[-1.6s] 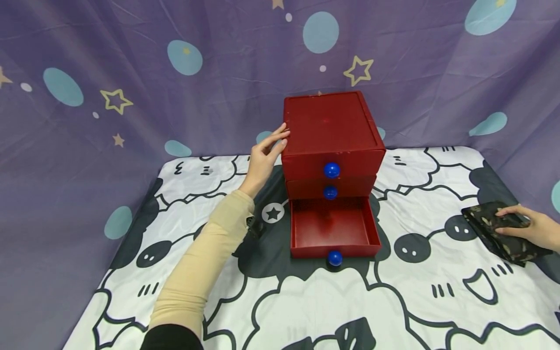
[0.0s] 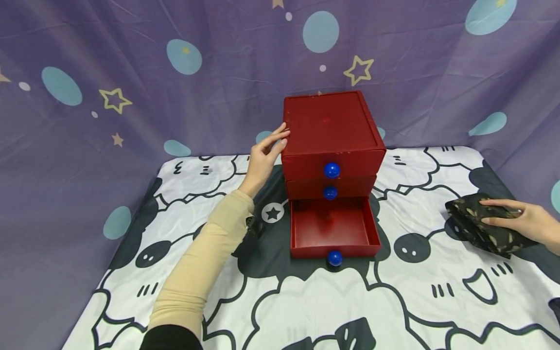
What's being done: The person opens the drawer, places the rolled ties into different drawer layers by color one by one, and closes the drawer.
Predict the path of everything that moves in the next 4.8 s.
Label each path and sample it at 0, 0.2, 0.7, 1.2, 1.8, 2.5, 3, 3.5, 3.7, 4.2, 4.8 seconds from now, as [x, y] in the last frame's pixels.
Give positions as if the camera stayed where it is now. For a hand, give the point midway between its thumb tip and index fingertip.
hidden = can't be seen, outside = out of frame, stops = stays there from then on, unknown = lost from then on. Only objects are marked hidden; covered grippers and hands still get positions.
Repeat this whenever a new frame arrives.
dark patterned rolled tie: [486, 225] [479, 223] [461, 220] [445, 219] [423, 220] [401, 222] [389, 224] [375, 225] [371, 225] [359, 224] [351, 222]
right hand: [471, 209] [465, 208] [447, 207] [433, 206] [413, 208] [389, 211] [379, 211] [365, 210] [360, 210] [350, 208] [343, 207]

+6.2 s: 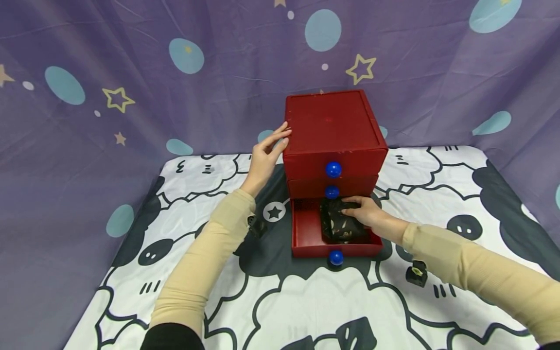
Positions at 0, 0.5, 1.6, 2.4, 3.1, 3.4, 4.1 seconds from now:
right hand: [336, 206] [334, 208] [335, 212] [339, 216] [345, 219] [345, 223] [339, 241]

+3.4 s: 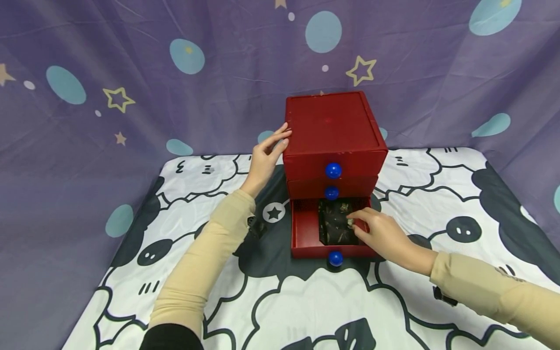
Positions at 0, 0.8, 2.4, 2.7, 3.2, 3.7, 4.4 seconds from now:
right hand: [344, 224] [339, 242] [330, 261] [329, 261] [327, 262] [326, 259] [325, 250]

